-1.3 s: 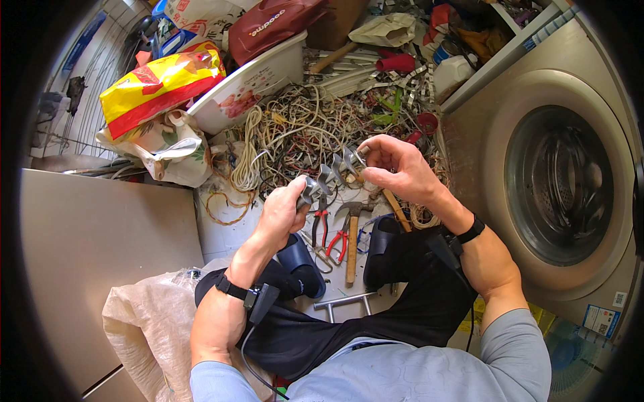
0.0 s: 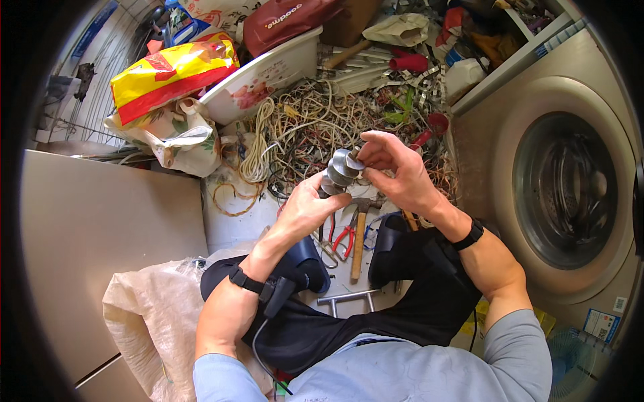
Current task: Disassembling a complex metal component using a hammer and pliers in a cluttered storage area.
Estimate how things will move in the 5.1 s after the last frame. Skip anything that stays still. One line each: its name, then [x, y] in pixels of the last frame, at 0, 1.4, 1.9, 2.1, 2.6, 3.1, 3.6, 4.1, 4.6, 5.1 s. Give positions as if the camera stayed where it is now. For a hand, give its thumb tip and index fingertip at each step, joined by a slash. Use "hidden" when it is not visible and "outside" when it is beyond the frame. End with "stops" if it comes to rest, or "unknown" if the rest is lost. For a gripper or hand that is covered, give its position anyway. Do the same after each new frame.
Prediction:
metal spiral auger: [340, 173] [311, 171] [309, 145] [314, 134] [333, 151] [351, 151] [383, 165] [383, 166] [386, 168] [387, 171]
claw hammer with wooden handle: [360, 227] [364, 219] [383, 152] [482, 111] [434, 146] [408, 212] [409, 204] [415, 190] [418, 194] [411, 202]
left hand: [349, 198]/[347, 185] [326, 178]/[321, 158] [317, 146]/[317, 134] [327, 140]/[324, 123] [330, 144]/[333, 143] [357, 159]/[352, 147] [394, 175]/[388, 158] [394, 172]/[386, 156] [395, 173]/[387, 158] [393, 177]/[389, 160]
right hand: [369, 171]/[363, 138] [353, 230]/[364, 231] [371, 169]/[380, 170] [461, 93]/[463, 91] [426, 153]/[422, 142] [402, 206]/[404, 200] [403, 198]/[405, 190] [409, 184]/[410, 178] [413, 188]/[415, 177] [409, 199]/[410, 188]

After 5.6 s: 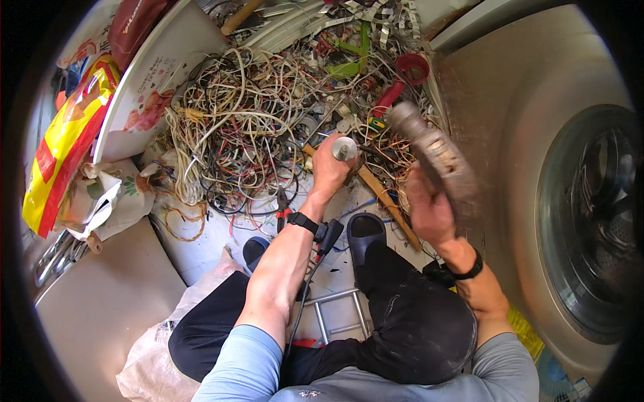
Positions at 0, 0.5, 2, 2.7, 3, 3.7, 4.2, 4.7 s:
metal spiral auger: [344, 150] [343, 147] [339, 159] [342, 177] [338, 165] [325, 178] [311, 194] [252, 376]
claw hammer with wooden handle: [435, 173] [449, 182] [429, 155] [392, 176] [408, 143] [382, 184] [469, 150] [334, 386]
left hand: [355, 156]/[346, 141] [356, 151]/[346, 140] [350, 166]/[345, 150] [352, 179]/[349, 163] [346, 172]/[341, 155] [334, 169]/[335, 173] [332, 180]/[333, 162] [243, 380]/[256, 348]
right hand: [402, 181]/[401, 164] [417, 193]/[412, 177] [391, 168]/[388, 153] [386, 185]/[380, 170] [391, 160]/[390, 149] [372, 189]/[374, 178] [434, 155]/[445, 139] [267, 378]/[260, 358]

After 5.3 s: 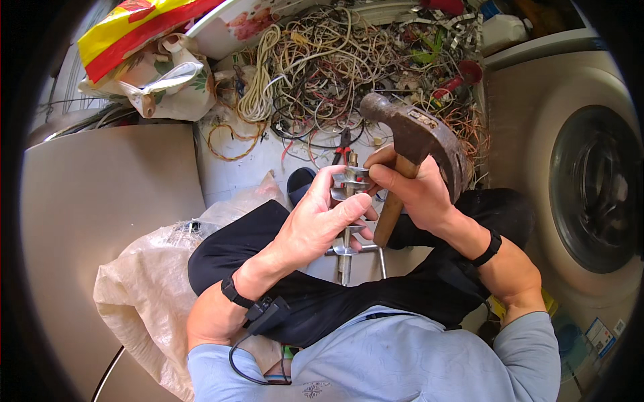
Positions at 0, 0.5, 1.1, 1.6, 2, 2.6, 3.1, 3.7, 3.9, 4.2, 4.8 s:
metal spiral auger: [347, 211] [356, 214] [357, 218] [353, 223] [356, 205] [355, 195] [353, 198] [353, 208] [352, 208] [353, 204] [355, 190]
claw hammer with wooden handle: [406, 166] [402, 170] [395, 182] [384, 190] [391, 181] stops
left hand: [366, 193]/[356, 176] [373, 184]/[363, 187] [377, 202]/[360, 193] [372, 203]/[359, 191] [368, 189]/[357, 177] [374, 189]/[365, 178] [374, 190]/[366, 179] [371, 183]/[376, 189] [372, 182]/[375, 189] [373, 189]/[369, 189] [372, 201]/[358, 184]
right hand: [373, 171]/[367, 168] [378, 171]/[372, 175] [369, 180]/[368, 187] [365, 187]/[363, 189] [371, 182]/[364, 181] [378, 178]/[366, 169] [376, 174]/[367, 166] [377, 167]/[369, 171] [377, 166]/[368, 170] [375, 166]/[369, 169] [372, 174]/[366, 168]

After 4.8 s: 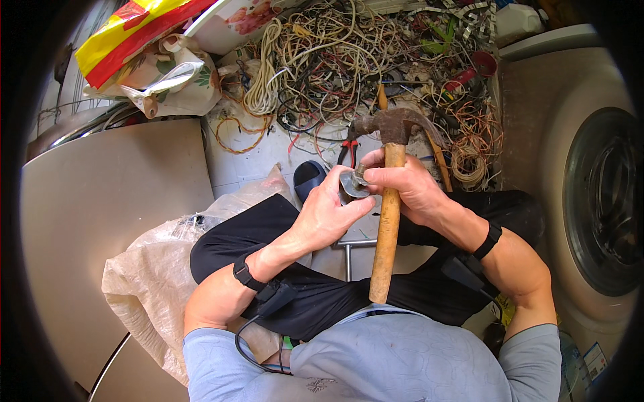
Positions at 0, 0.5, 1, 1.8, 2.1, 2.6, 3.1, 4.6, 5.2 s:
metal spiral auger: [352, 188] [352, 186] [354, 188] [344, 171] [343, 169] [344, 171] [348, 155] [314, 93] [275, 103]
claw hammer with wooden handle: [392, 179] [394, 177] [394, 176] [392, 172] [400, 167] [400, 174] [406, 177] [402, 173] [402, 194]
left hand: [370, 200]/[358, 181] [369, 199]/[358, 176] [368, 196]/[360, 175] [352, 181]/[338, 140] [350, 185]/[344, 132] [353, 189]/[343, 145] [359, 174]/[350, 148] [300, 54]/[322, 48] [254, 76]/[281, 65]
right hand: [369, 173]/[365, 165] [371, 176]/[361, 165] [371, 179]/[363, 165] [368, 169]/[367, 164] [370, 163]/[370, 161] [381, 147]/[379, 153] [384, 146]/[381, 157] [403, 176]/[409, 171] [399, 110]/[401, 108]

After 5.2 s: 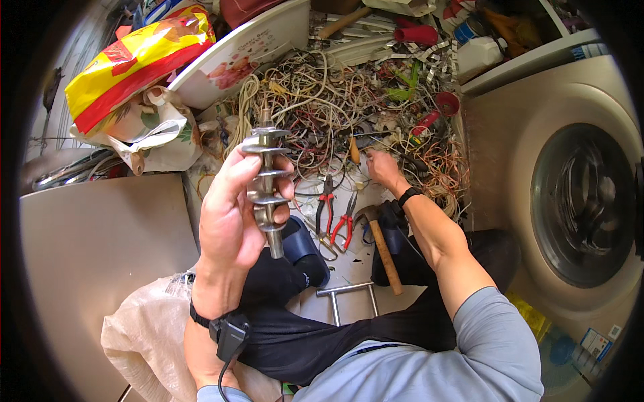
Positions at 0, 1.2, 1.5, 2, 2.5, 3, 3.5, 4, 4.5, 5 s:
metal spiral auger: [268, 181] [370, 135] [369, 130] [363, 128] [372, 129] [372, 125] [374, 124] [367, 120] [341, 160] [359, 176]
left hand: [248, 156]/[271, 143] [338, 195]/[330, 162] [334, 206]/[328, 174] [337, 213]/[332, 182] [338, 217]/[337, 190] [330, 227]/[330, 199] [333, 229]/[333, 205] [357, 191]/[331, 156] [361, 177]/[346, 143] [361, 179]/[355, 168]
right hand: [369, 160]/[371, 157] [370, 143]/[369, 143] [365, 134]/[363, 138] [363, 132]/[362, 135] [395, 134]/[395, 124] [393, 123]/[390, 121] [391, 122]/[387, 119] [383, 143]/[384, 130] [390, 168]/[382, 155] [402, 172]/[395, 159]

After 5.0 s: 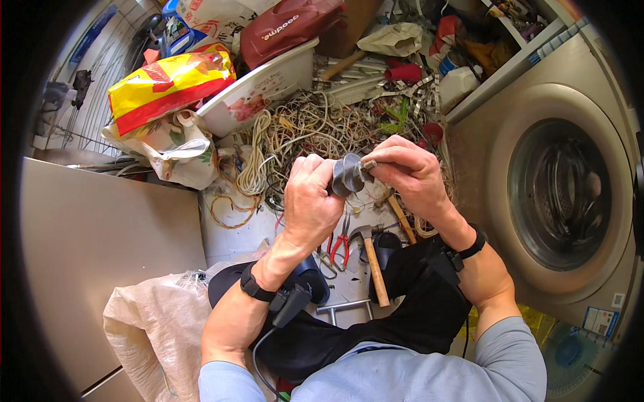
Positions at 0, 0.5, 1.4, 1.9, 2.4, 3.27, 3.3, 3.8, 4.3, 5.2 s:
metal spiral auger: [344, 176] [347, 177] [343, 186] [340, 203] [345, 184] [341, 203] [340, 204] [341, 205] [317, 187] [300, 141]
claw hammer with wooden handle: [372, 257] [372, 257] [372, 257] [372, 257] [372, 257] [372, 257] [372, 257] [372, 257] [372, 257] [389, 203]
left hand: [346, 180]/[342, 172] [334, 182]/[339, 171] [347, 197]/[344, 192] [359, 215]/[366, 207] [356, 205]/[357, 198] [361, 209]/[361, 207] [360, 209]/[362, 207] [360, 204]/[364, 204] [339, 183]/[343, 176] [312, 142]/[312, 130]
right hand: [373, 171]/[367, 161] [375, 182]/[369, 166] [366, 172]/[359, 165] [367, 166]/[358, 164] [364, 168]/[355, 160] [364, 167]/[352, 160] [363, 166]/[351, 159] [361, 164]/[350, 154] [356, 169]/[353, 172] [372, 197]/[380, 193]

